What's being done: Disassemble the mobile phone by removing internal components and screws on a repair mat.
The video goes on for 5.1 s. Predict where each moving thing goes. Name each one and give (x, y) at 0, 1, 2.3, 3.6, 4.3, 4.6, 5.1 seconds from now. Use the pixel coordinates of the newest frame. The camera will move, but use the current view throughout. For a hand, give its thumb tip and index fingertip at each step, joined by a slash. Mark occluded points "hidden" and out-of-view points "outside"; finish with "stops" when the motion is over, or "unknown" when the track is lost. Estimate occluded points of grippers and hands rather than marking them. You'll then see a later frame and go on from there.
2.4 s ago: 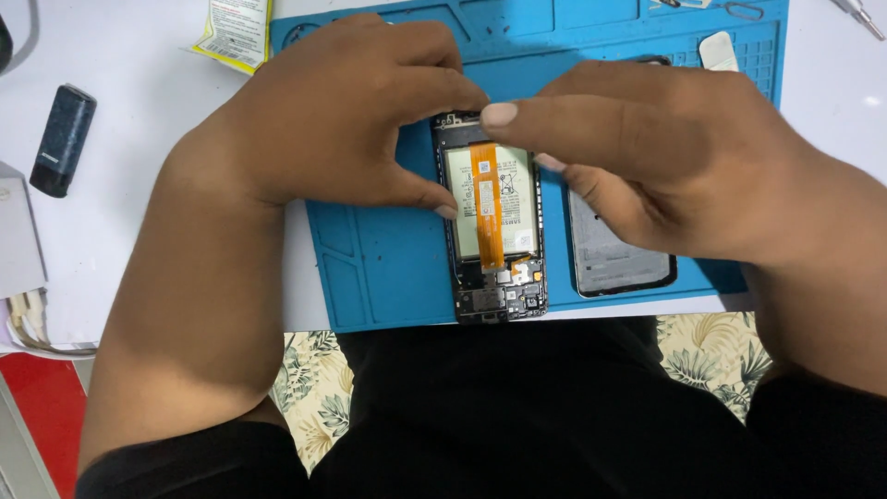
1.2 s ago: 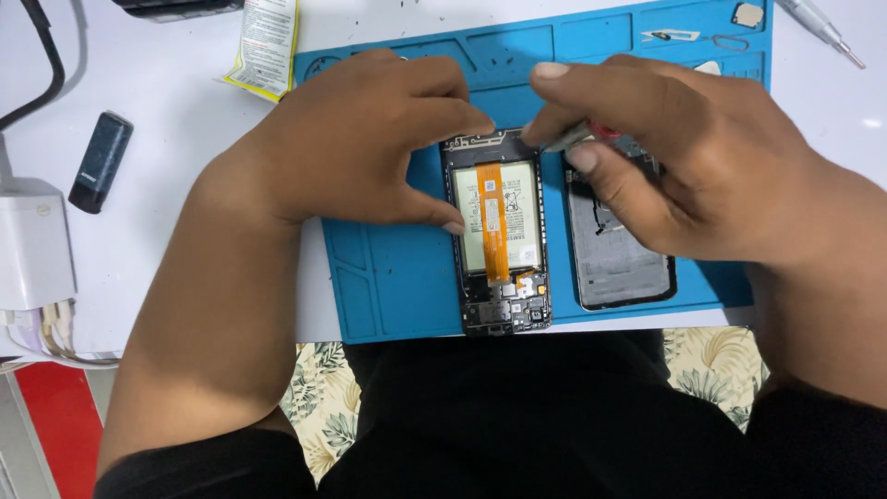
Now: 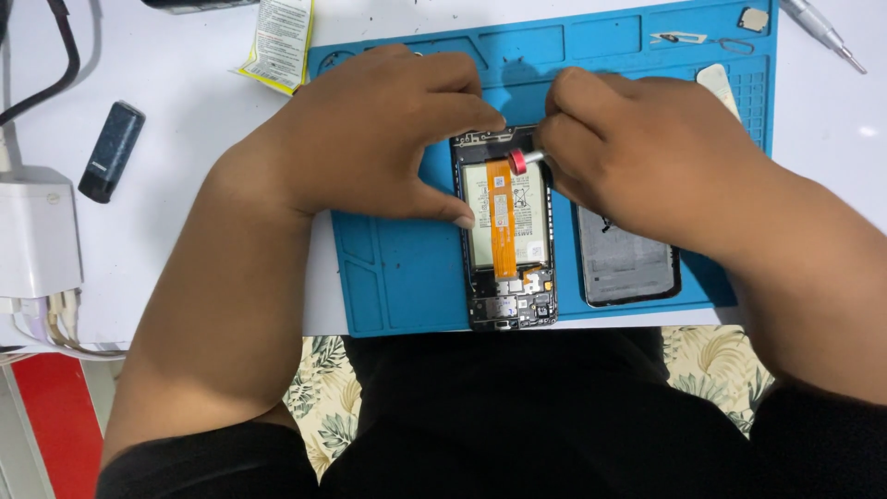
red-capped precision screwdriver: (535, 157) (688, 70) hidden hidden hidden hidden (541, 154)
left hand: (469, 224)/(495, 125) (461, 229)/(496, 126) stops
right hand: (549, 156)/(562, 139) (660, 88)/(628, 71) (524, 174)/(528, 122) (512, 164)/(482, 153) (552, 170)/(499, 119) (529, 176)/(514, 146) (562, 168)/(528, 116)

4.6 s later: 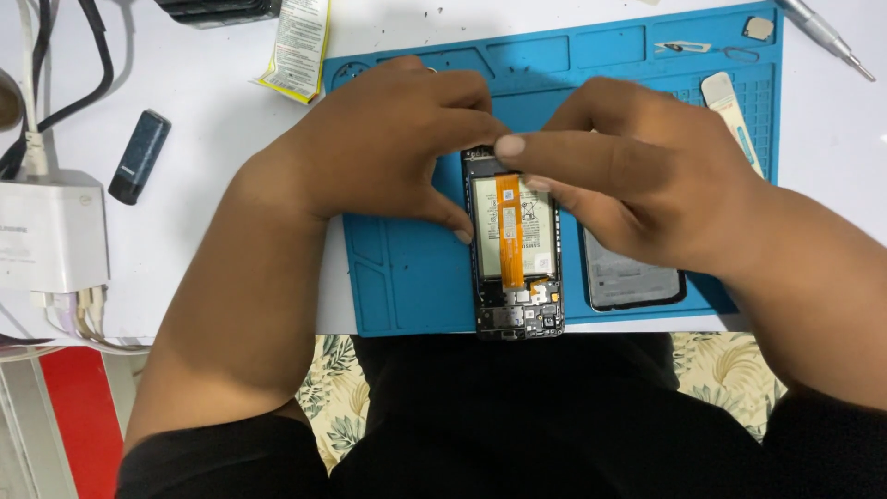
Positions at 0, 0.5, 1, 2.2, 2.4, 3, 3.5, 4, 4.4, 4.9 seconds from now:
red-capped precision screwdriver: hidden (547, 162) hidden (536, 179) (526, 190) (680, 153) (723, 92) (637, 83) stops
right hand: (536, 183)/(521, 153) (568, 176)/(535, 124) (555, 196)/(531, 158) (557, 172)/(527, 151) (548, 169)/(518, 150) (680, 179)/(675, 149) (682, 109)/(689, 114) (598, 104)/outside (592, 104)/outside (598, 113)/outside

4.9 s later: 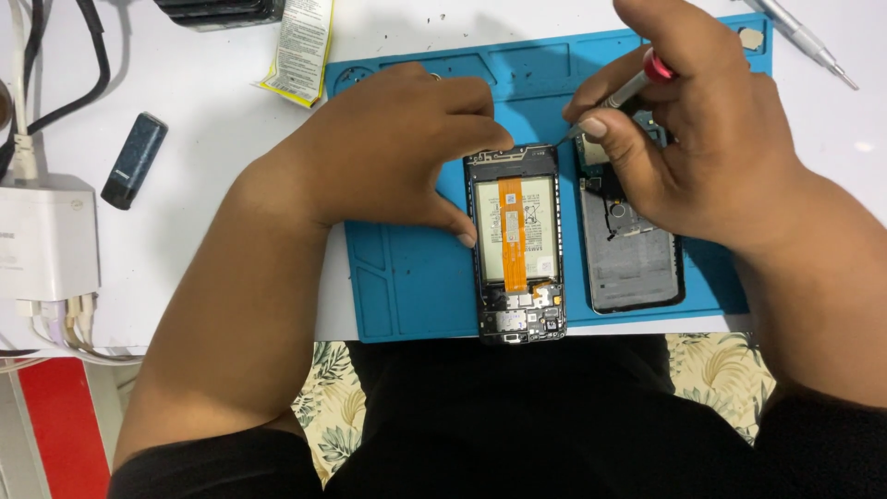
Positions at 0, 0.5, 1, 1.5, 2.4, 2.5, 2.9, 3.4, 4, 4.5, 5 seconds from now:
red-capped precision screwdriver: (621, 96) (614, 114) (612, 120) (617, 116) hidden hidden hidden hidden (584, 135) (594, 131) (595, 133)
left hand: (472, 243)/(502, 152) (472, 245)/(502, 153) (472, 244)/(505, 154) (471, 242)/(504, 153) (469, 245)/(491, 163) (467, 245)/(479, 162) (466, 245)/(498, 154) (463, 249)/(481, 158) (465, 246)/(498, 152) stops
right hand: (587, 123)/(629, 6) (598, 140)/(612, 39) (572, 149)/(598, 61) (590, 141)/(612, 45) (548, 156)/(548, 117) (542, 153)/(534, 132) (564, 159)/(544, 122) (559, 167)/(531, 149) (557, 163)/(565, 102) (590, 145)/(564, 94) (595, 146)/(577, 79)

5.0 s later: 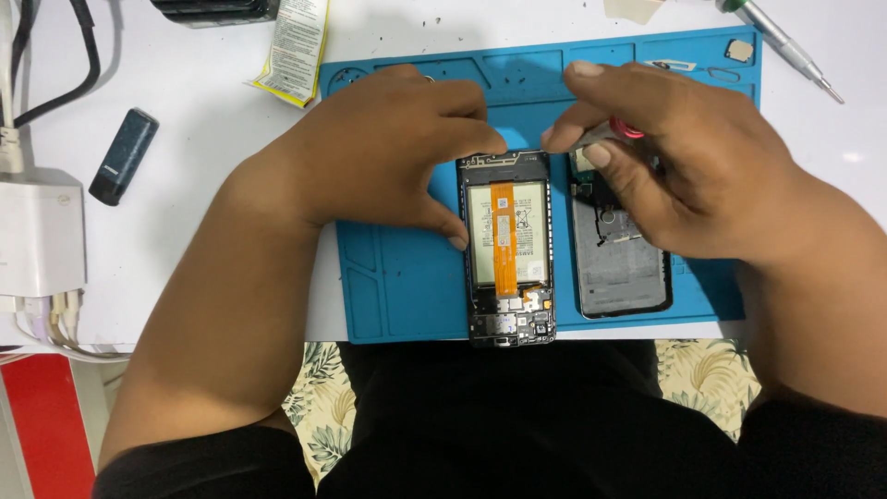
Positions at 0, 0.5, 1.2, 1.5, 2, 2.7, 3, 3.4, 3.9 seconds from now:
red-capped precision screwdriver: (596, 134) (626, 105) (547, 155) (542, 151) (544, 152) (546, 147) (554, 153) (620, 114) (684, 143)
right hand: (596, 147)/(580, 79) (607, 138)/outside (557, 154)/(569, 144) (548, 159)/(572, 144) (561, 157)/(571, 146) (551, 159)/(566, 139) (557, 163)/(571, 149) (617, 132)/(633, 122) (668, 162)/(654, 144)

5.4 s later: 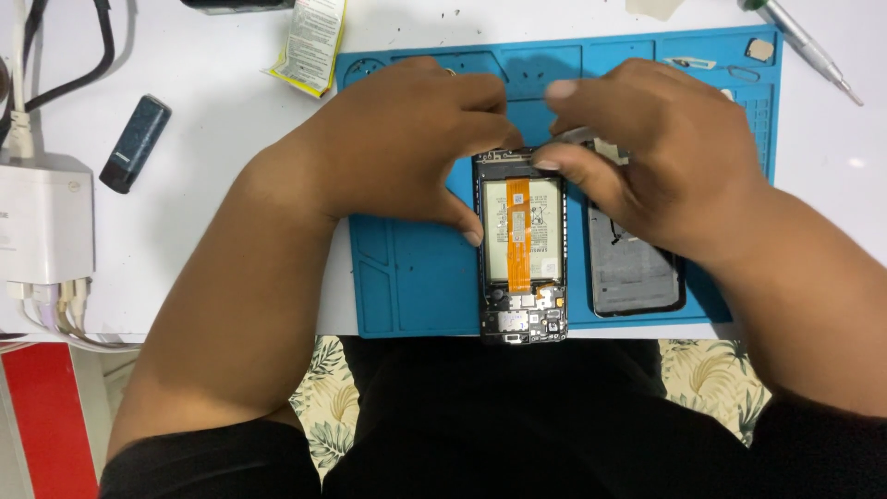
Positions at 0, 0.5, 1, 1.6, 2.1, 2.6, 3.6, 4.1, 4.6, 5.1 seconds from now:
red-capped precision screwdriver: (575, 136) (562, 121) (553, 132) (575, 118) (560, 139) (576, 127) (599, 104) (642, 64) (591, 133) (572, 141)
right hand: (541, 161)/(558, 92) (532, 144)/(537, 83) (550, 142)/(516, 97) (561, 141)/(553, 82) (567, 146)/(540, 106) (577, 139)/(554, 80) (597, 130)/(605, 26) (630, 77)/outside (590, 156)/(593, 142) (591, 147)/(600, 137)

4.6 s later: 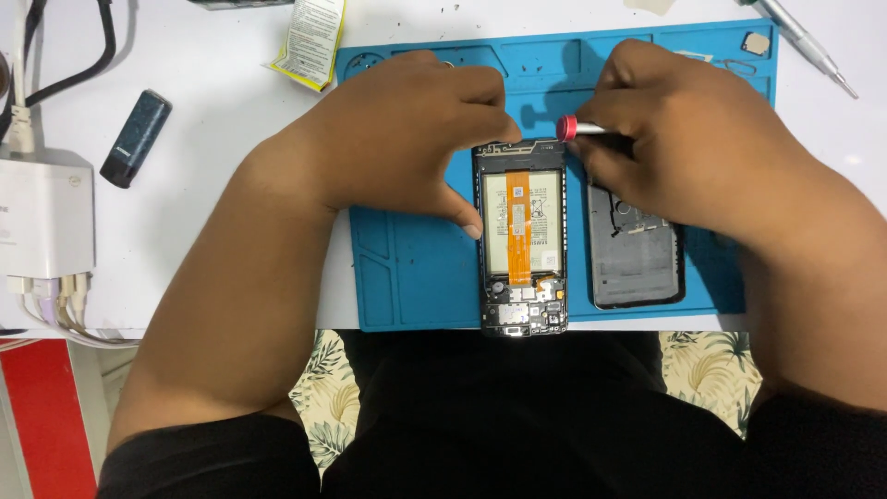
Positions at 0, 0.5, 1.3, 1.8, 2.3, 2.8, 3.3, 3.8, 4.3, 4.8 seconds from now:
red-capped precision screwdriver: (588, 129) (570, 137) (558, 143) (687, 136) (711, 78) (596, 96) (558, 112) (540, 125) (555, 133) (557, 120)
right hand: (587, 152)/(590, 137) (588, 143)/(597, 133) (568, 157)/(602, 136) (678, 161)/(687, 138) (707, 77)/(645, 67) (559, 119)/(609, 11) (518, 133)/(535, 63) (518, 146)/(518, 96) (528, 141)/(530, 104) (555, 123)/(541, 80)

